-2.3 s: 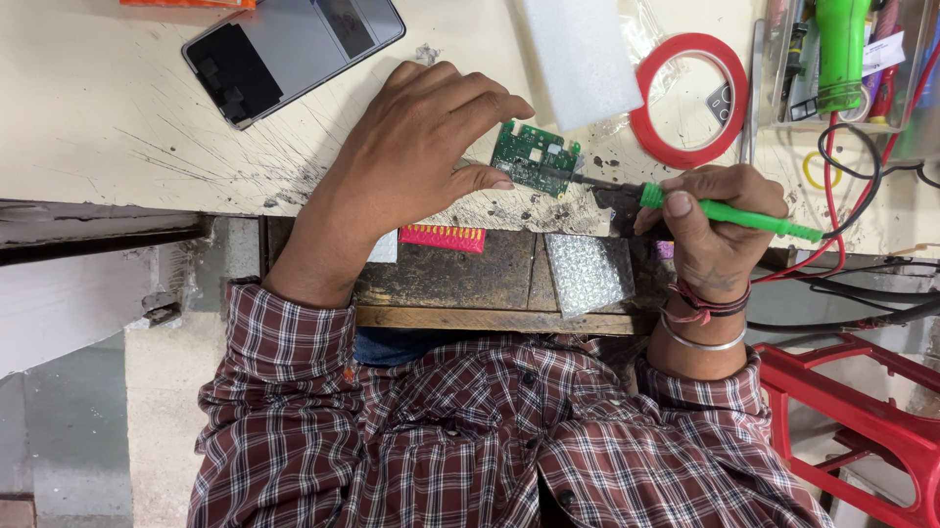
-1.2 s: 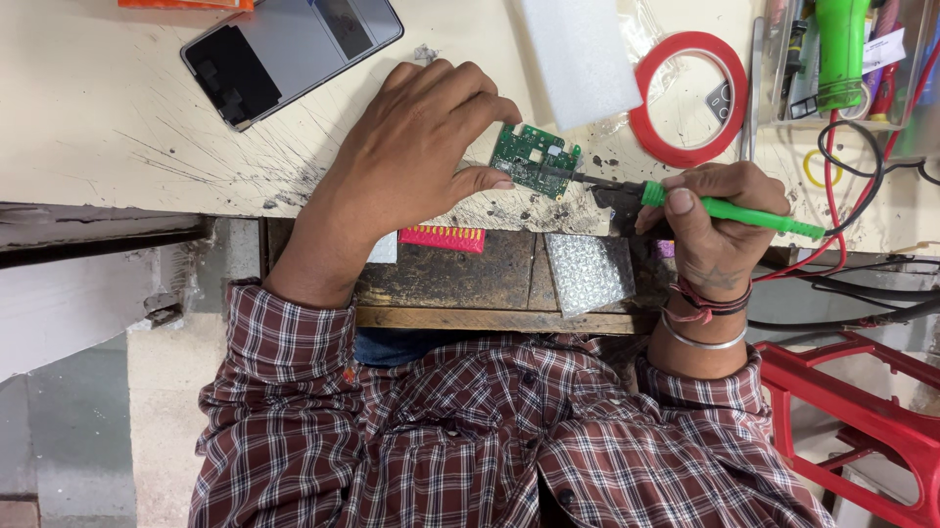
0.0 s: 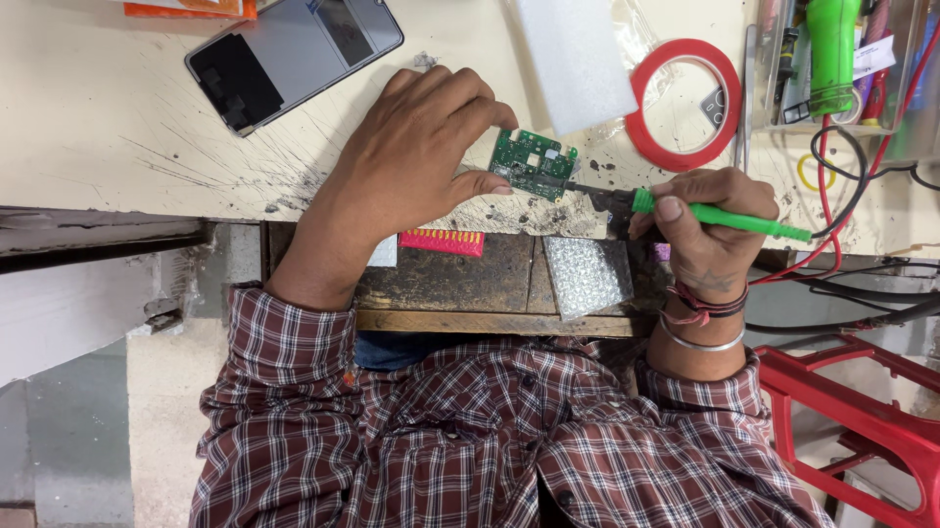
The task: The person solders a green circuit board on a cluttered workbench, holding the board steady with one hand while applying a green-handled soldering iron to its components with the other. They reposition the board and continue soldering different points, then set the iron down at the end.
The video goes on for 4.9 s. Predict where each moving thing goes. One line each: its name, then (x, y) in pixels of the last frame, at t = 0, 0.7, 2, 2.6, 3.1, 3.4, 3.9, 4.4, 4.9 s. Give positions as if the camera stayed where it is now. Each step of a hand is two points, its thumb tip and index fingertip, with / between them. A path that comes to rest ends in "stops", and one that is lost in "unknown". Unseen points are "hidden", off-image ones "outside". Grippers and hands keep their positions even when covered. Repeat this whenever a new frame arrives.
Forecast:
green-handled soldering iron: (673, 205) (676, 204) (671, 191) (661, 184) (660, 181) stops
right hand: (669, 193)/(674, 196) (671, 191)/(678, 198) (661, 181)/(663, 188) (652, 172)/(649, 179) stops

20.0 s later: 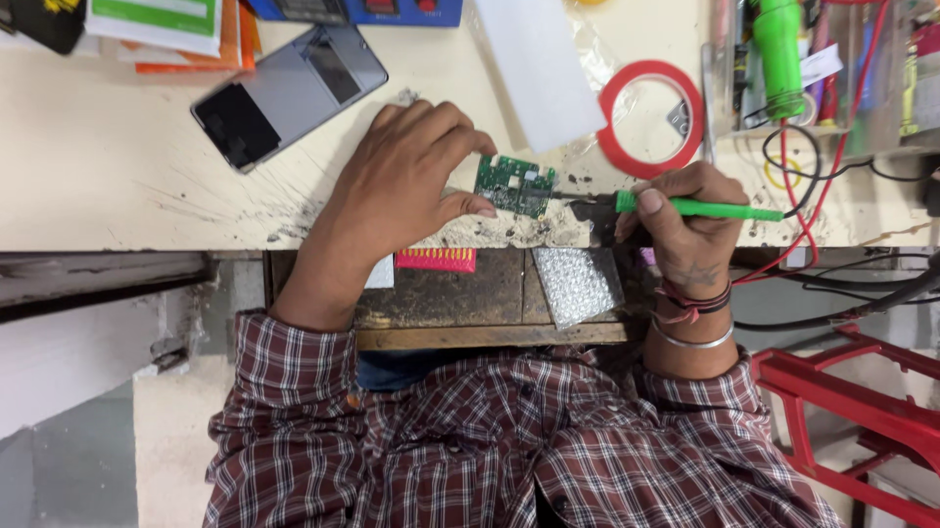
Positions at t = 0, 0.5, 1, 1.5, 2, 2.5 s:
green-handled soldering iron: (656, 204) (658, 212) (837, 188) (836, 187) (846, 187) (821, 180)
green circuit board: (514, 185) (516, 185) (536, 196) stops
metal tweezers: (708, 117) (708, 117) (708, 117) (711, 115) (727, 136) (549, 377)
left hand: (490, 220)/(486, 152) (487, 221)/(484, 150) (532, 195)/(533, 172) (693, 192)/(700, 189) (714, 194)/(725, 188) (534, 336)/(536, 291)
right hand: (647, 194)/(654, 204) (653, 200)/(658, 205) (862, 218)/(850, 207) (865, 214)/(851, 200) (876, 212)/(861, 196) (850, 203)/(834, 194)

